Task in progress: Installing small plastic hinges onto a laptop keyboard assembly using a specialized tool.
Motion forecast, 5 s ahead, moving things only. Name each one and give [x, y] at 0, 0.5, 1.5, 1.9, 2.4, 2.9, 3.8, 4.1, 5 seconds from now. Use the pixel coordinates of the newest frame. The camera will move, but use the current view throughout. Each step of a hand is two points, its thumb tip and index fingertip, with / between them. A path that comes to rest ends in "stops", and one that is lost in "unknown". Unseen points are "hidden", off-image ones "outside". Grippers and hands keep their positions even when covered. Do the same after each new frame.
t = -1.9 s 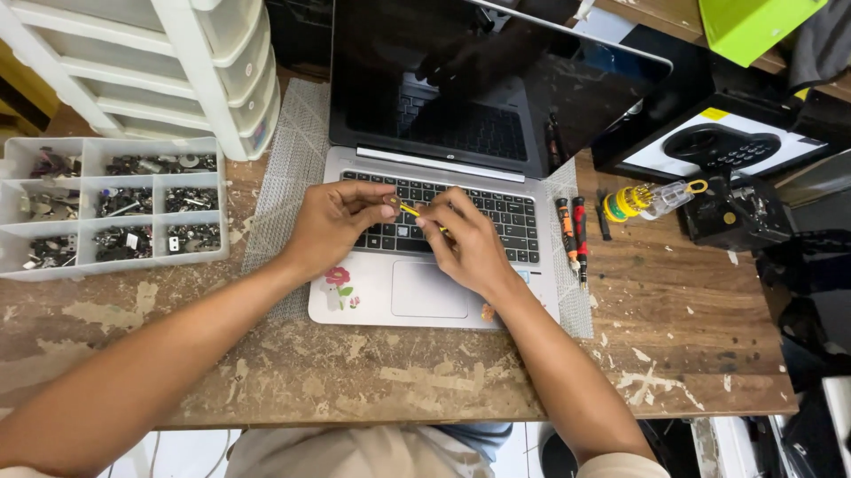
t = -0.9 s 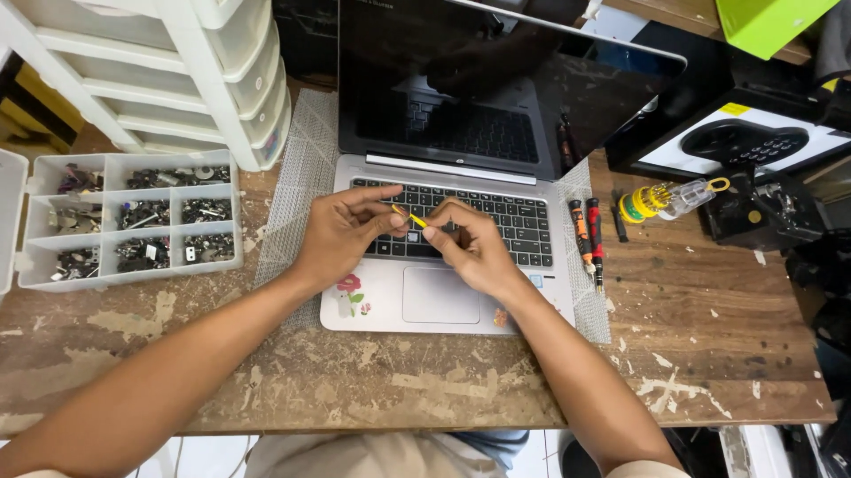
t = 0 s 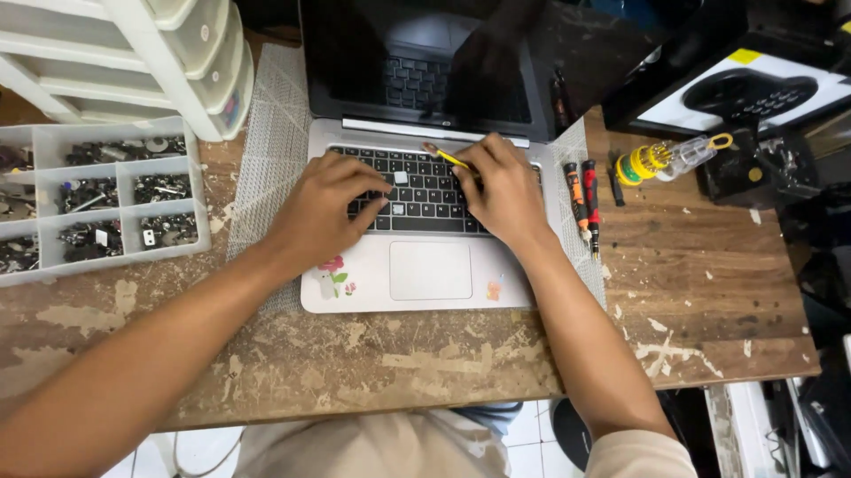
small laptop keycap: [400, 178] [405, 183] [410, 197] [392, 194] [384, 199] [398, 209] stops
left hand: [380, 203]/[391, 192] [377, 202]/[386, 194] [401, 204]/[404, 195] [383, 200]/[386, 201] [376, 198]/[381, 200] [373, 209]/[387, 216] [387, 215]/[387, 224] stops
right hand: [458, 167]/[458, 163] [414, 189]/[412, 184] [412, 202]/[411, 188] [410, 197]/[396, 195] [409, 202]/[390, 203] [426, 198]/[412, 215] [427, 220]/[409, 221] stops

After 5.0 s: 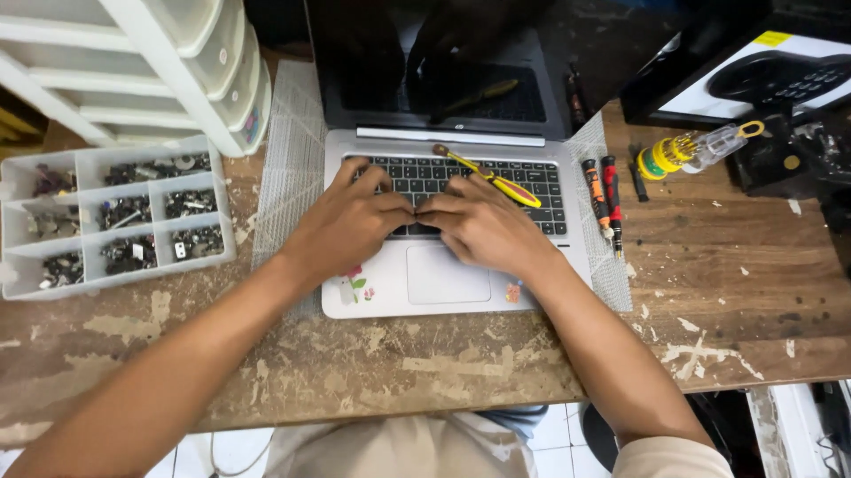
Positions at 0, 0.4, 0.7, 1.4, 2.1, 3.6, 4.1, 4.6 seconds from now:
yellow toothbrush: [488, 175] [488, 175] [488, 175] [487, 176] [488, 176] [553, 161] [630, 180] [639, 177]
left hand: [397, 218]/[404, 225] [396, 253]/[408, 223] [381, 251]/[402, 223] [396, 254]/[412, 220] [402, 253]/[417, 220] [414, 250]/[425, 219] [422, 269]/[420, 214] [542, 282]/[559, 239]
right hand: [442, 226]/[424, 227] [441, 223]/[421, 224] [439, 223]/[420, 224] [500, 159]/[476, 172] [543, 152]/[518, 154] [570, 180]/[558, 165] [639, 194]/[630, 194] [629, 185]/[626, 181]

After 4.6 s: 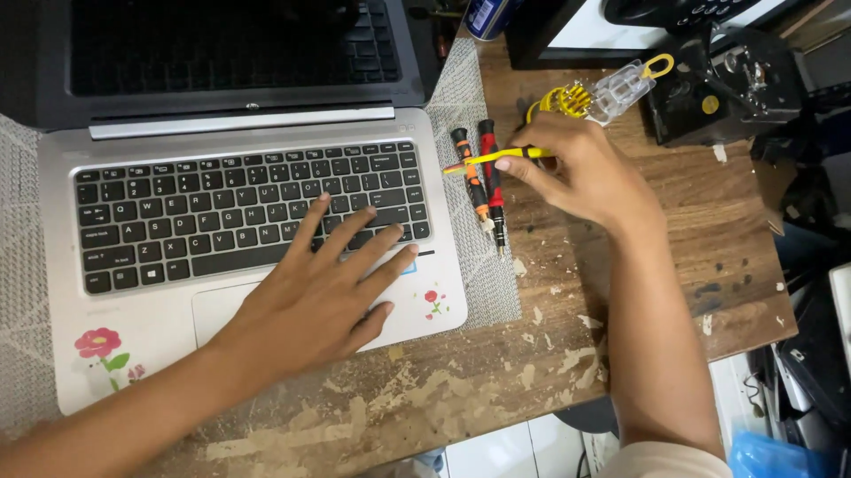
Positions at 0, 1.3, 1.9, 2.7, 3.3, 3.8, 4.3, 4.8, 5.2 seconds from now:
yellow toothbrush: [512, 154] [494, 158] [492, 159] [483, 151] [449, 134] [450, 140] [469, 143] [430, 176] [423, 181]
left hand: [393, 313]/[413, 251] [394, 303]/[405, 266] [392, 299]/[409, 255] [413, 307]/[440, 260] [410, 324]/[432, 263] [356, 335]/[361, 250] [192, 400]/[85, 297] [124, 424]/[43, 350] [125, 422]/[72, 346]
right hand: [501, 167]/[503, 158] [485, 166]/[488, 155] [483, 169]/[488, 159] [477, 165]/[478, 148] [451, 143]/[446, 127] [456, 146]/[450, 137] [475, 148]/[473, 138] [436, 183]/[430, 164] [427, 186]/[424, 171]

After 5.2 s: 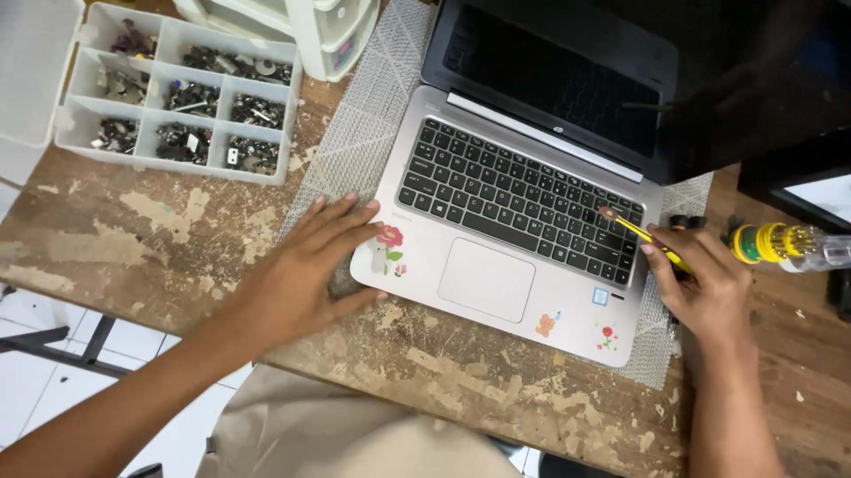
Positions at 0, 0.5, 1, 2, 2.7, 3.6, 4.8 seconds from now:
yellow toothbrush: [652, 240] [651, 246] [658, 251] [661, 255] [659, 249] [602, 237] [518, 222]
left hand: [383, 299]/[389, 231] [376, 297]/[365, 269] [365, 297]/[354, 267] [368, 294]/[343, 281] [476, 274]/[483, 201] [469, 263]/[478, 204] [463, 260]/[471, 182]
right hand: [648, 245]/[653, 233] [652, 251]/[651, 240] [654, 261]/[658, 244] [657, 262]/[657, 249] [652, 258]/[654, 243] [595, 241]/[591, 231] [504, 219]/[520, 230]

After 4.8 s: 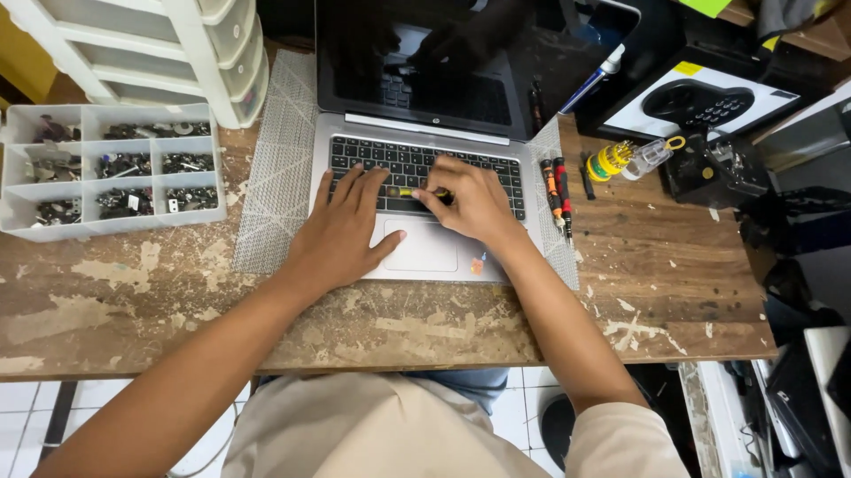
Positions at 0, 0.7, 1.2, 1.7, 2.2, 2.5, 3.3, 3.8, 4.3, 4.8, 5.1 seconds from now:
yellow toothbrush: [431, 194] [446, 184] [441, 197] [450, 185] [473, 181] [471, 184] [466, 186] [452, 187] [441, 190] [453, 166] [437, 157]
small laptop keycap: hidden hidden hidden hidden hidden hidden [422, 194] [411, 176] [397, 152] [408, 145] [406, 148]
left hand: [400, 235]/[386, 173] [397, 236]/[395, 197] [398, 237]/[385, 181] [397, 225]/[387, 175] [417, 202]/[415, 184] [416, 198]/[413, 187] [393, 202]/[408, 200] [408, 174]/[409, 177] [393, 147]/[399, 150] [406, 143]/[409, 134] [404, 149]/[408, 145]
right hand: [420, 195]/[434, 199] [434, 179]/[446, 190] [430, 195]/[446, 202] [437, 183]/[451, 193] [463, 177]/[473, 182] [461, 179]/[470, 185] [458, 181]/[465, 185] [451, 184]/[460, 189] [433, 191]/[449, 198] [446, 161]/[459, 172] [424, 153]/[442, 165]

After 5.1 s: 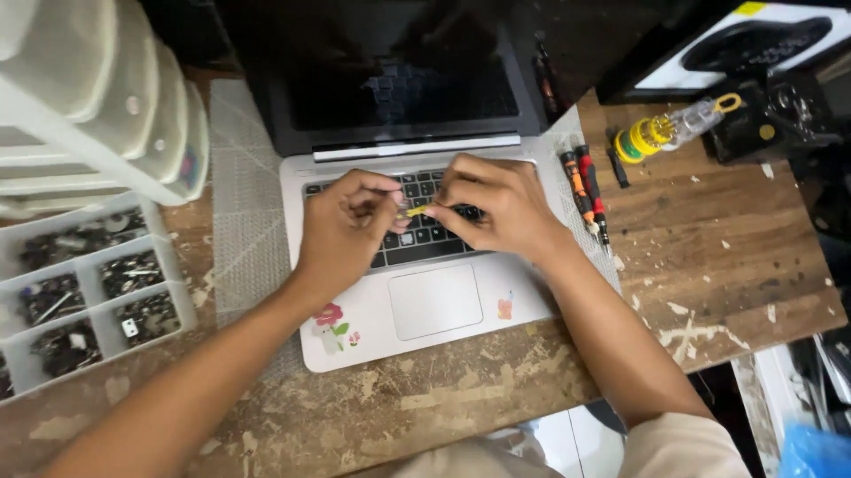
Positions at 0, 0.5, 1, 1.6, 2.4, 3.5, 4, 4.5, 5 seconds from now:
yellow toothbrush: [441, 207] [438, 208] [439, 201] [442, 203] [443, 205] [440, 213] [438, 217] [455, 193] [442, 209]
small laptop keycap: [400, 210] [393, 207] [396, 199] [396, 195] [397, 198] [393, 199] [394, 204] [395, 190] [395, 191]
left hand: [397, 198]/[401, 189] [408, 219]/[407, 189] [405, 208]/[404, 184] [403, 200]/[395, 180] [407, 209]/[401, 186] [401, 205]/[392, 187] [411, 215]/[398, 196] [399, 203]/[397, 184] [404, 211]/[398, 182]
right hand: [424, 207]/[449, 214] [426, 207]/[443, 217] [427, 199]/[439, 209] [431, 193]/[442, 207] [428, 201]/[447, 212] [432, 203]/[448, 224] [426, 208]/[442, 228] [447, 186]/[457, 202] [431, 198]/[445, 217]

